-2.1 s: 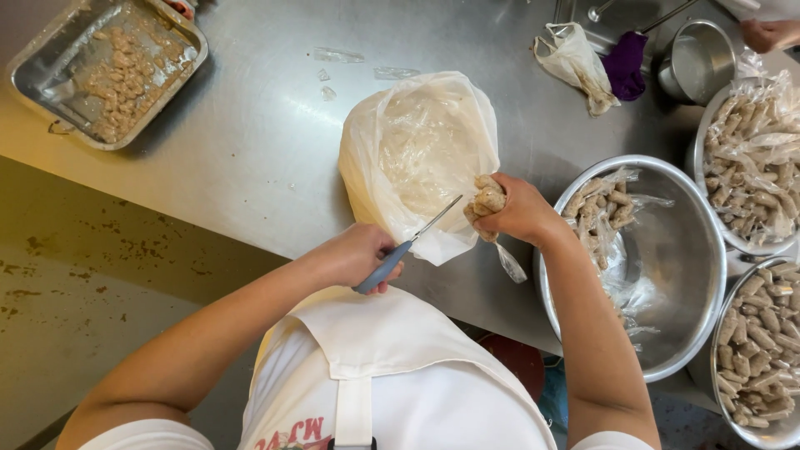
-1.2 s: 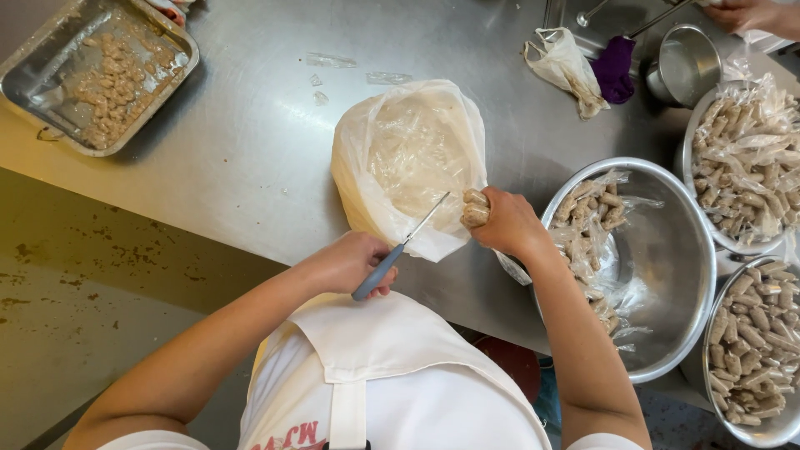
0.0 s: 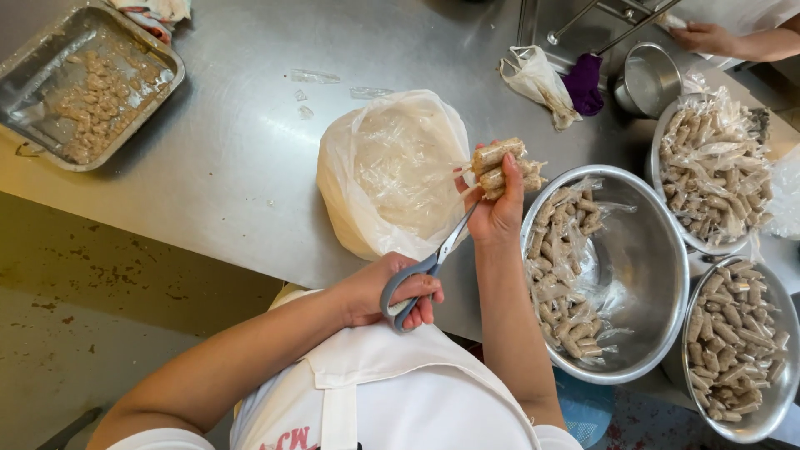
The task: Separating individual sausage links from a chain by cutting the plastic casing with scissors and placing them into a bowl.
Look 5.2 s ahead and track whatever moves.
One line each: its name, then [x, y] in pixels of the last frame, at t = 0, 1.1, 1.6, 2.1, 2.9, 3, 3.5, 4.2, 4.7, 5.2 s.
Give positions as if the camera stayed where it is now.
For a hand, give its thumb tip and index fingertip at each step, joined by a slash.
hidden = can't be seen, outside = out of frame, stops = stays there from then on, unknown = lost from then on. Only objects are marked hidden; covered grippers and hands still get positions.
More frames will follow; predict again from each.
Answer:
blue-handled scissors: [431, 264] [414, 242] [411, 235] [419, 244] [415, 239] [429, 214] [453, 184] [428, 238] [418, 235] [380, 230]
bunch of sausage links: [502, 170] [497, 179] [493, 179] [501, 177] [466, 182] [457, 182] [453, 187] [496, 166] [480, 169] [590, 238]
left hand: [440, 285]/[437, 301] [421, 260]/[419, 275] [417, 254]/[415, 269] [423, 269]/[423, 284] [428, 262]/[426, 265] [424, 246]/[427, 212] [416, 196]/[430, 164] [434, 263]/[427, 277] [425, 254]/[419, 271] [387, 247]/[389, 259]
right hand: [506, 157]/[498, 146] [497, 168]/[494, 163] [497, 169]/[491, 160] [533, 198]/[528, 147] [497, 175]/[483, 165] [482, 174]/[473, 168] [458, 187]/[451, 147] [502, 161]/[510, 161] [487, 167]/[495, 163] [610, 250]/[616, 246]

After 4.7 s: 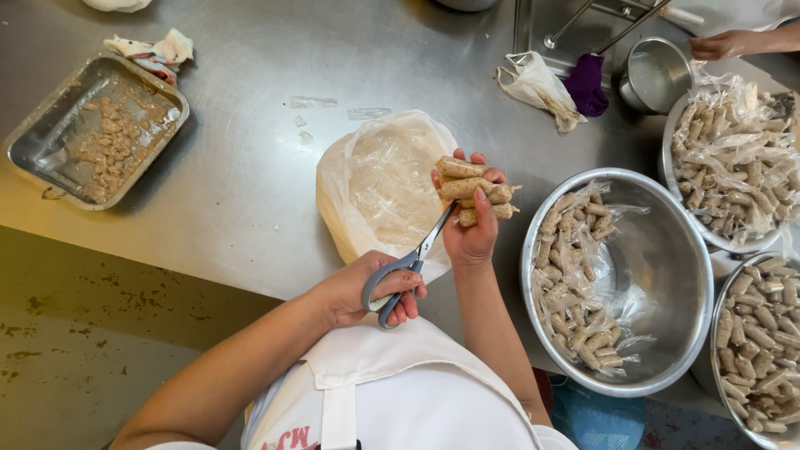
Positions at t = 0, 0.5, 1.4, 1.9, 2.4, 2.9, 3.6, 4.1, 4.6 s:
blue-handled scissors: [414, 260] [378, 255] [428, 239] [527, 262] [500, 248] [495, 255] [638, 259] [593, 282] [643, 227]
bunch of sausage links: [474, 190] [598, 249] hidden hidden hidden hidden hidden hidden hidden
bunch of sausage links: hidden hidden hidden hidden [633, 220] [645, 244] [632, 272] [611, 212] [620, 232]
left hand: [422, 279]/[417, 296] [386, 271]/[390, 282] [427, 253]/[430, 271] [537, 282]/[529, 284] [513, 266]/[504, 270] [507, 274]/[501, 275] [627, 278]/[639, 253] [587, 301]/[597, 275] [616, 236]/[645, 212]
right hand: [479, 188]/[488, 184] [620, 261]/[626, 257] [773, 308]/[797, 310] [626, 228]/[619, 248] [624, 225]/[632, 229] [628, 247]/[639, 241] [612, 270]/[602, 263] [593, 220]/[603, 209] [622, 225]/[594, 217]

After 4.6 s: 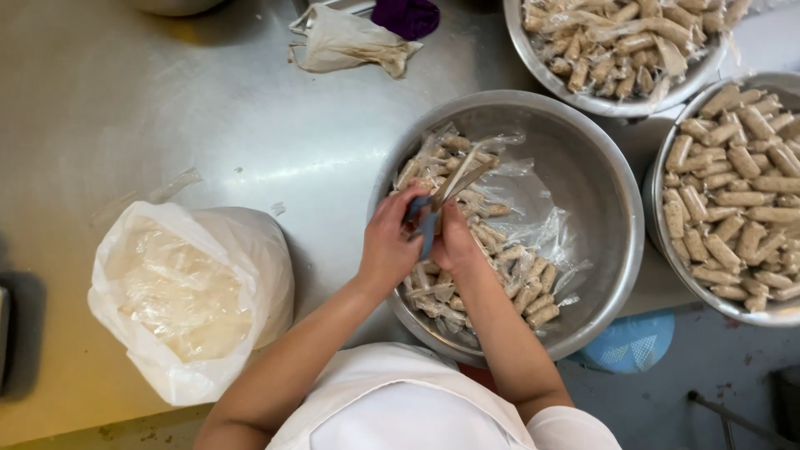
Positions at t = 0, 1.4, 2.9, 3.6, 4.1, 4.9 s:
blue-handled scissors: [438, 204] [335, 291] [172, 391] [136, 416] [147, 408] [117, 436]
bunch of sausage links: [434, 210] [494, 157] [207, 304] [208, 298] [193, 321] [157, 273]
left hand: [417, 227]/[424, 189] [353, 312]/[343, 281] [179, 428]/[186, 419] outside/[153, 448] [151, 442]/[165, 435] outside
right hand: [447, 190]/[416, 193] [484, 167]/[495, 146] [224, 324]/[205, 286] [225, 292]/[173, 272] [211, 304]/[146, 295] [147, 275]/[146, 250]

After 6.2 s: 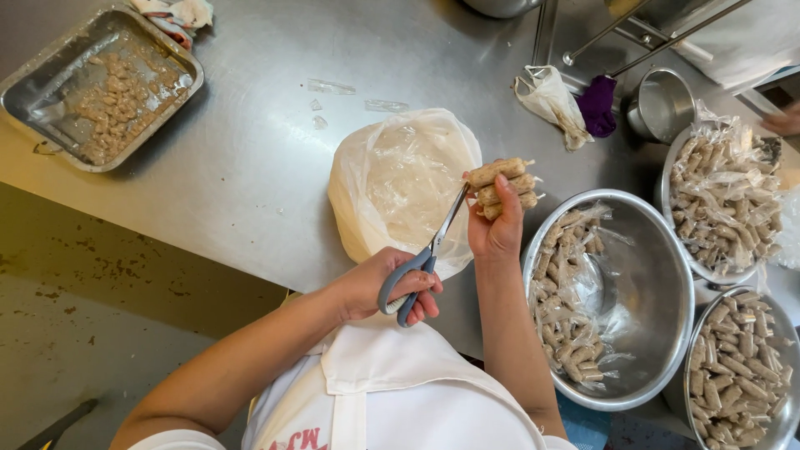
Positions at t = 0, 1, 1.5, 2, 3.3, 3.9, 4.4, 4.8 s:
blue-handled scissors: [426, 256] [408, 255] [406, 255] [417, 228] [525, 265] [521, 272] [522, 276] [522, 283]
bunch of sausage links: [502, 186] [483, 195] [490, 197] [673, 326] hidden hidden hidden hidden
bunch of sausage links: hidden hidden hidden hidden [621, 286] [571, 292] [577, 287] [633, 299]
left hand: [438, 279]/[436, 293] [415, 277]/[415, 289] [415, 272]/[411, 287] [418, 251]/[415, 263] [534, 286]/[523, 288] [530, 293]/[520, 295] [531, 296]/[522, 298] [532, 305]/[522, 308]
right hand: [499, 174]/[503, 168] [480, 183]/[487, 178] [480, 184]/[493, 194] [694, 325]/[683, 323] [617, 293]/[615, 283] [572, 305]/[580, 291] [575, 302]/[580, 286] [621, 307]/[631, 287]

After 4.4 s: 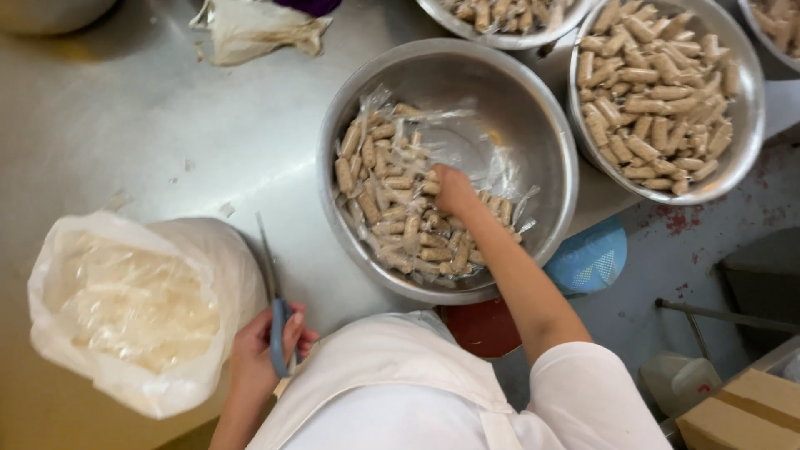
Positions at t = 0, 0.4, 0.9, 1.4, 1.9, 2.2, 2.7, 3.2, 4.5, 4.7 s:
blue-handled scissors: [276, 301] [270, 317] [275, 317] [184, 385] [190, 389] [165, 411] outside [116, 445] outside outside
bunch of sausage links: [431, 183] [462, 164] [380, 186] [419, 182] [239, 278] [213, 279] [193, 275] [186, 282] [114, 241] [121, 234]
left hand: [298, 312]/[303, 313] [293, 331]/[300, 330] [298, 332]/[302, 333] [209, 403]/[212, 391] [204, 427]/[194, 422] outside/[175, 447] outside outside outside outside
right hand: [441, 197]/[434, 178] [455, 186]/[456, 151] [398, 206]/[386, 172] [397, 200]/[432, 206] [252, 312]/[234, 286] [227, 304]/[213, 277] [218, 274]/[201, 263] [211, 281]/[193, 270] [107, 254]/[91, 235] [107, 244]/[92, 216]

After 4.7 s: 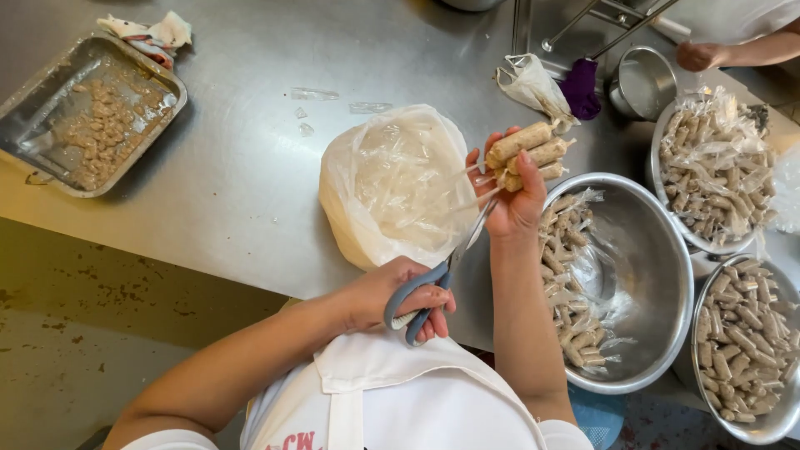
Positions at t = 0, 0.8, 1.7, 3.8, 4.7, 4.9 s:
blue-handled scissors: [444, 269] [424, 256] [427, 259] [508, 234] [525, 247] [530, 253]
bunch of sausage links: [528, 155] [506, 174] [490, 186] hidden hidden hidden
left hand: [450, 298]/[448, 312] [432, 275]/[430, 294] [435, 287]/[432, 293] [516, 255]/[507, 260] [539, 267]/[529, 270] [542, 273]/[532, 275]
right hand: [520, 154]/[517, 132] [499, 172]/[508, 155] [499, 177]/[491, 169] [753, 315]/[753, 323] [591, 261]/[583, 249] [581, 281]/[570, 252]

